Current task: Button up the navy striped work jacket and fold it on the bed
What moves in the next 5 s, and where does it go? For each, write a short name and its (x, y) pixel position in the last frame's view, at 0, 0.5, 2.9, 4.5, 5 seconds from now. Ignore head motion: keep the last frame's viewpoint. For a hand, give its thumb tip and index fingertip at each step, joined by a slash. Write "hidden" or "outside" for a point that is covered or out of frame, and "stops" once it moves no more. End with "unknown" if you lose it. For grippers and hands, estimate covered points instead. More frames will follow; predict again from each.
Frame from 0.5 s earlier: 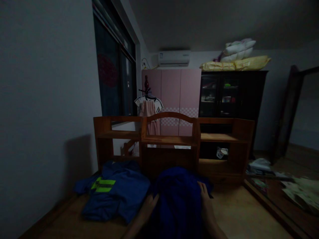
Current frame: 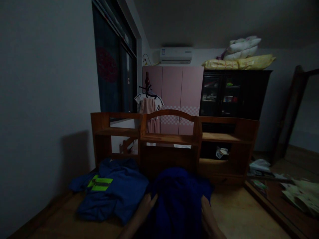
navy work jacket with reflective stripes: (177, 201) (177, 205) (174, 178) (219, 234) (192, 191)
left hand: (154, 199)/(160, 195) (150, 200)/(157, 195) (188, 123)/(202, 118) (159, 182)/(163, 176) (117, 154)/(118, 150)

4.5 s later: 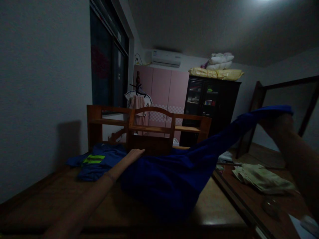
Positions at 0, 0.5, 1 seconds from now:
navy work jacket with reflective stripes: (174, 181) (162, 160) (155, 181)
left hand: (140, 155)/(143, 152) (111, 134)/(111, 132) (145, 159)/(144, 152)

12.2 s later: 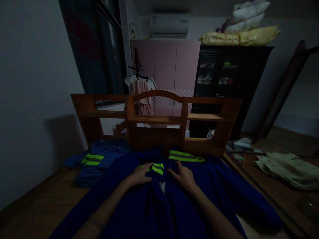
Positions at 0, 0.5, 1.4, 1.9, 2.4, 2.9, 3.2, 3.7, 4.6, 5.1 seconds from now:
navy work jacket with reflective stripes: (167, 198) (173, 194) (164, 196) (163, 196) (163, 198) (163, 195) (163, 196) (164, 197) (165, 198) (164, 201)
left hand: (150, 178)/(155, 164) (160, 167)/(159, 167) (157, 163)/(157, 167) (156, 162)/(157, 166) (157, 163)/(157, 165) (167, 169)/(167, 161) (168, 169)/(168, 163) (167, 171)/(166, 161) (163, 177)/(166, 172) (161, 177)/(165, 176)
right hand: (172, 170)/(175, 164) (179, 164)/(177, 168) (171, 174)/(165, 165) (168, 174)/(164, 169) (169, 172)/(169, 159) (168, 172)/(169, 157) (168, 174)/(172, 157) (171, 171)/(168, 163) (181, 159)/(179, 164) (169, 171)/(168, 172)

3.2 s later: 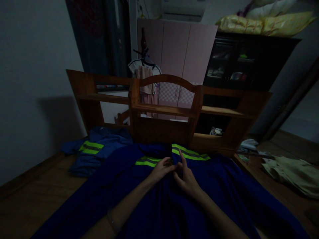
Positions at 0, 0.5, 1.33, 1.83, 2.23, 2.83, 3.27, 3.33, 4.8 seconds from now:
navy work jacket with reflective stripes: (169, 197) (170, 198) (172, 200) (170, 203) (170, 203) (170, 203) (171, 202) (171, 202) (169, 204)
left hand: (176, 166)/(175, 159) (175, 168)/(172, 156) (169, 174)/(173, 170) (167, 174)/(171, 173) (169, 171)/(172, 168) (174, 168)/(172, 164) (174, 164)/(173, 165) (174, 164)/(172, 165) (172, 165)/(169, 160)
right hand: (176, 172)/(181, 153) (179, 169)/(176, 159) (194, 156)/(190, 162) (178, 169)/(176, 169) (177, 170)/(171, 168) (179, 168)/(175, 166) (177, 168)/(176, 165) stops

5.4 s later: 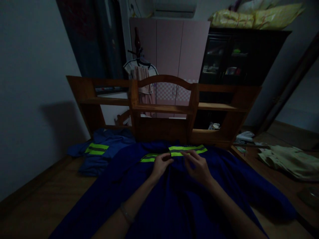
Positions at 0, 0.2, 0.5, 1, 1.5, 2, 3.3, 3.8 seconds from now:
navy work jacket with reflective stripes: (173, 194) (172, 195) (171, 196) (170, 197) (168, 215) (168, 212) (170, 189) (171, 193)
left hand: (174, 160)/(172, 155) (175, 160)/(172, 155) (174, 159)/(173, 156) (174, 162)/(173, 160) (173, 165)/(175, 165) (169, 164)/(169, 161) (161, 145)/(163, 149) (176, 167)/(175, 168)

